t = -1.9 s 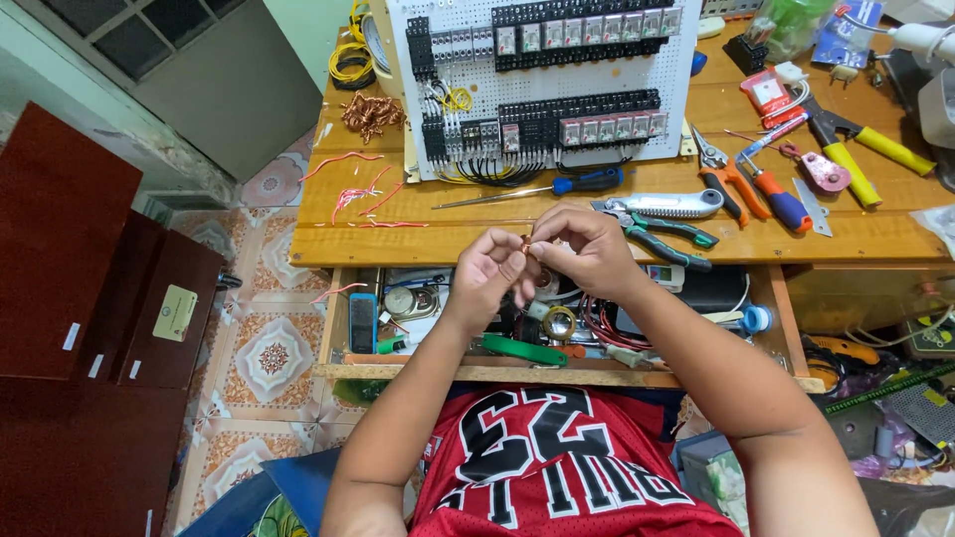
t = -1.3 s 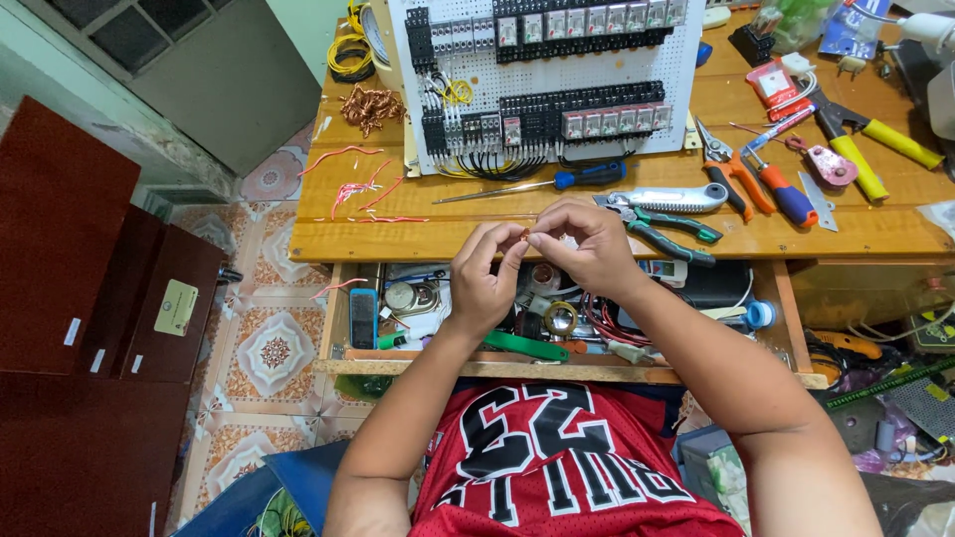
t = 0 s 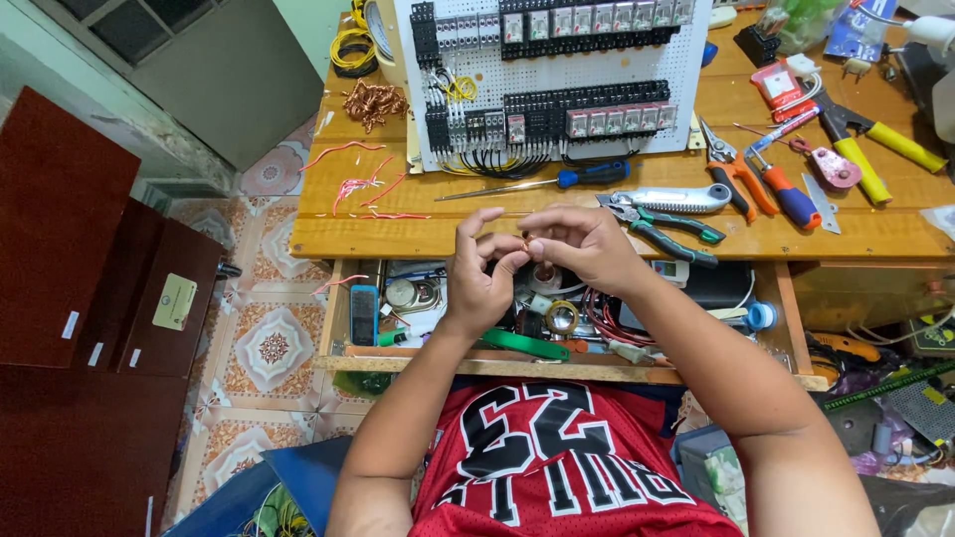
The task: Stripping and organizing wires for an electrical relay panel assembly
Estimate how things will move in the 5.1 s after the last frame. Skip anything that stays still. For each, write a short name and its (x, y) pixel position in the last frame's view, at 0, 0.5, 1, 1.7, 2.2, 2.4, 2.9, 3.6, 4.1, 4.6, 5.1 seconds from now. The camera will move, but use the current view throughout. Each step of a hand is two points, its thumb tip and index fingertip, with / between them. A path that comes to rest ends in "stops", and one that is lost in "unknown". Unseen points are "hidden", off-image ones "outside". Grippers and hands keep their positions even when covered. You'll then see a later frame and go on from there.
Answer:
small twisted copper wire: (525, 243) (524, 264) (529, 258) (531, 277) (453, 222) (337, 147) (348, 93) hidden hidden hidden hidden
bunch of red and white insulation strips: (357, 185) (357, 185) (357, 185) (357, 185) (357, 185) (357, 185) (357, 185) (357, 185) (362, 179) (375, 167) (378, 192)
left hand: (524, 249)/(498, 209) (525, 271)/(522, 219) (534, 268)/(520, 240) (534, 289)/(524, 242) (458, 236)/(453, 217) (332, 158)/(336, 148) (348, 91)/(347, 85) (351, 128)/(333, 112) (360, 177)/(364, 170) (392, 178)/(381, 152) (414, 231)/(387, 162)
right hand: (530, 248)/(519, 224) (526, 268)/(523, 260) (530, 263)/(533, 253) (535, 280)/(535, 271) (530, 258)/(514, 233) (530, 242)/(519, 226) (525, 245)/(518, 240) (526, 249)/(518, 239) (527, 252)/(518, 240) (524, 252)/(515, 241) (519, 252)/(513, 241)

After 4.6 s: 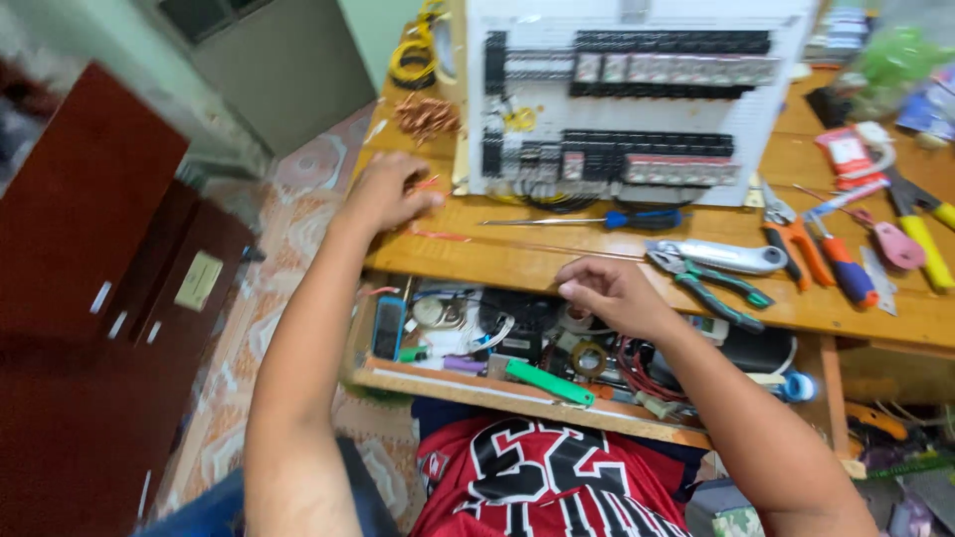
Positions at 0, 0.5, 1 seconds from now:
bunch of red and white insulation strips: (427, 189) (428, 216) (418, 202)
left hand: (438, 198)/(430, 170) (454, 255)/(436, 182) (431, 210)/(423, 182)

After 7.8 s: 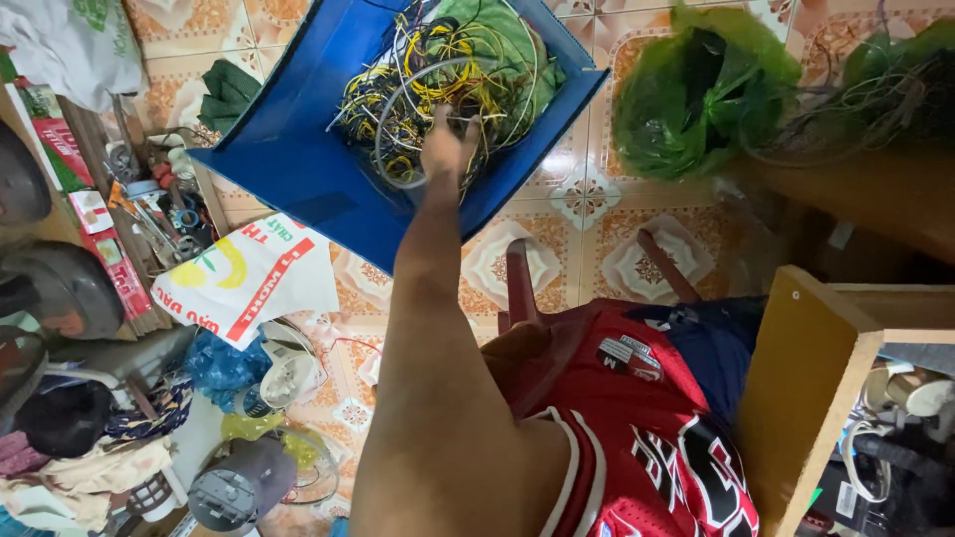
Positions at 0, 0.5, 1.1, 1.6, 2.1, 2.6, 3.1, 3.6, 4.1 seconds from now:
gray sheathed cable: (400, 92) (392, 104) (802, 219) outside outside outside outside outside outside
left hand: (476, 119)/(450, 112) (433, 134)/(406, 122) (595, 266)/(555, 266) outside outside outside outside outside outside

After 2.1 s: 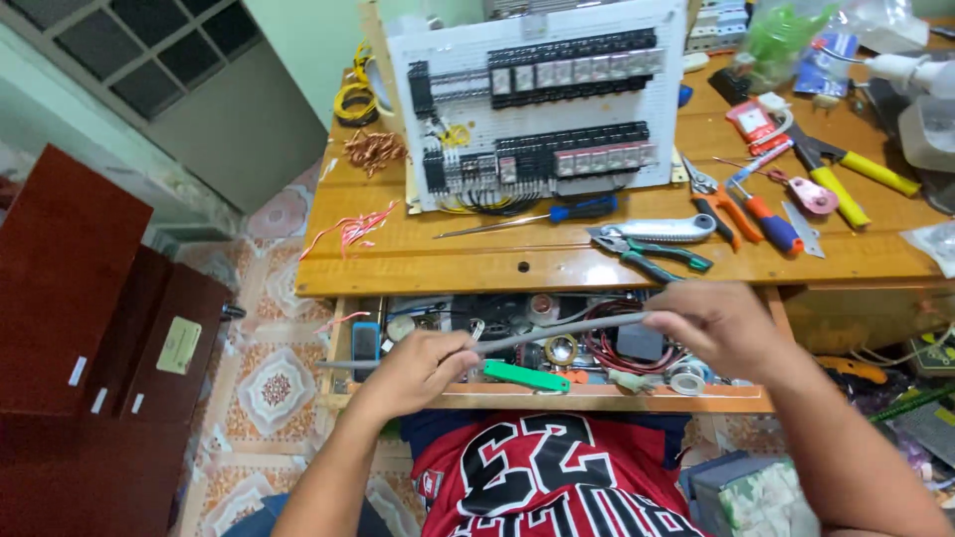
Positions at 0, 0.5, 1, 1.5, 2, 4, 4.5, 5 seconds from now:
gray sheathed cable: (515, 340) (504, 256) (516, 263) (480, 277) (468, 274) (730, 267) (660, 286) (636, 275)
green and black pliers: (645, 252) (645, 252) (645, 252) (625, 240) (671, 258) hidden hidden hidden
left hand: (477, 353)/(475, 367) (436, 270)/(433, 265) (531, 259)/(532, 252) (535, 266)/(531, 257) (516, 250)/(515, 245) unknown
right hand: (647, 315)/(638, 310) (625, 253)/(625, 248) (580, 255)/(584, 247) (622, 265)/(629, 236) (677, 280)/(681, 242) outside (842, 331)/(834, 320) (803, 333)/(791, 325)

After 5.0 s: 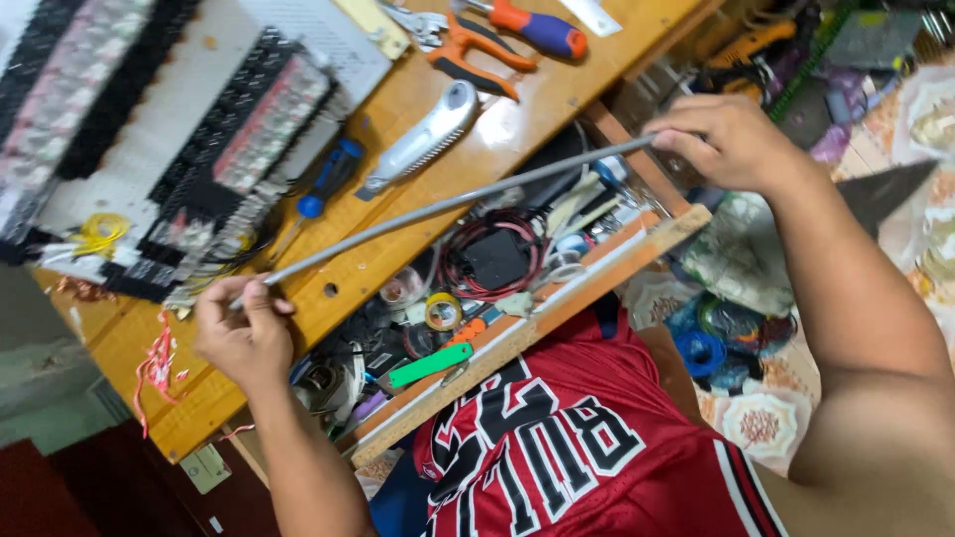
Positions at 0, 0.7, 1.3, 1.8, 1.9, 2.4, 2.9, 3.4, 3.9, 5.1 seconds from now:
gray sheathed cable: (448, 204) (406, 248) (370, 247) (392, 222) (382, 224) (371, 232) (250, 325) (248, 325) (371, 225) (359, 229)
silver utility knife: (424, 139) (410, 154) (373, 196) (337, 242) (333, 243) (287, 287) (282, 291) (278, 299) hidden hidden
left hand: (247, 282)/(247, 288) (292, 312)/(272, 310) (274, 313)/(252, 319) (261, 322)/(258, 320) (257, 325)/(256, 320) (257, 335)/(248, 328) (255, 330)/(247, 325) (248, 334)/(244, 328) (261, 328)/(223, 297) (245, 333)/(223, 307)
right hand: (658, 136)/(643, 129) (388, 194)/(354, 162) (328, 254)/(302, 234) (305, 304)/(280, 282) (301, 304)/(277, 283) (251, 338)/(234, 331) (246, 338)/(242, 326) (236, 349)/(253, 326) (212, 358)/(242, 338) (247, 321)/(235, 316)

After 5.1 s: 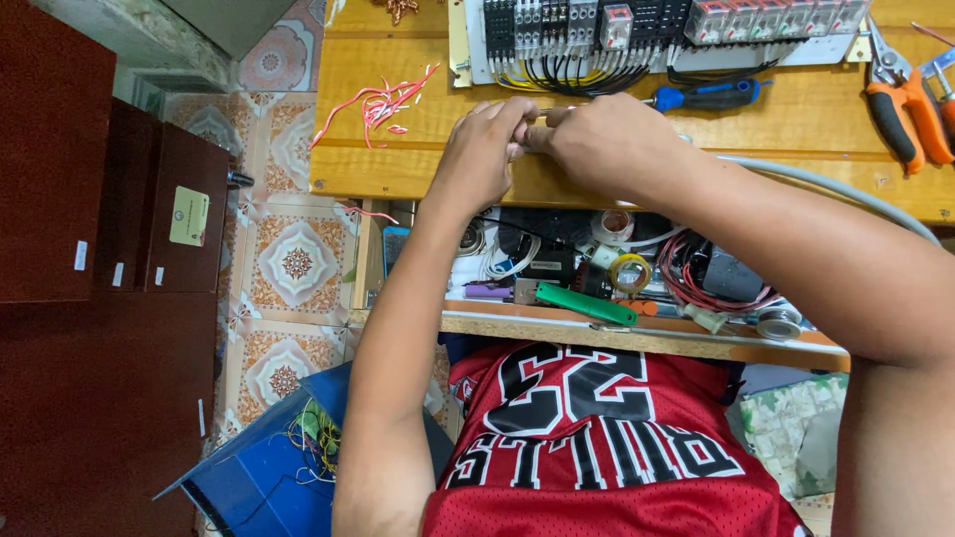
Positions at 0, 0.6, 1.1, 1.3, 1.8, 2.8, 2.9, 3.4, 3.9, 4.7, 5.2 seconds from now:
gray sheathed cable: (731, 161) (741, 162) (756, 167) (765, 167) (778, 167) (787, 172) (792, 172) (823, 178) (605, 153) (783, 182) (799, 181)
left hand: (506, 153)/(531, 118) (509, 153)/(531, 130) (522, 152)/(532, 135) (520, 150)/(532, 135) (520, 150)/(531, 136) (580, 147)/(577, 145) (580, 147)/(578, 145) (585, 146)/(581, 144) (577, 149)/(571, 147) (537, 161)/(537, 147) (545, 155)/(541, 150)
right hand: (548, 146)/(530, 133) (583, 163)/(552, 133) (599, 153)/(583, 150) (604, 157)/(587, 149) (620, 161)/(606, 148) (623, 161)/(614, 151) (636, 156)/(620, 148) (651, 156)/(630, 148) (652, 158)/(641, 148) (578, 153)/(585, 156) (579, 157)/(585, 156)

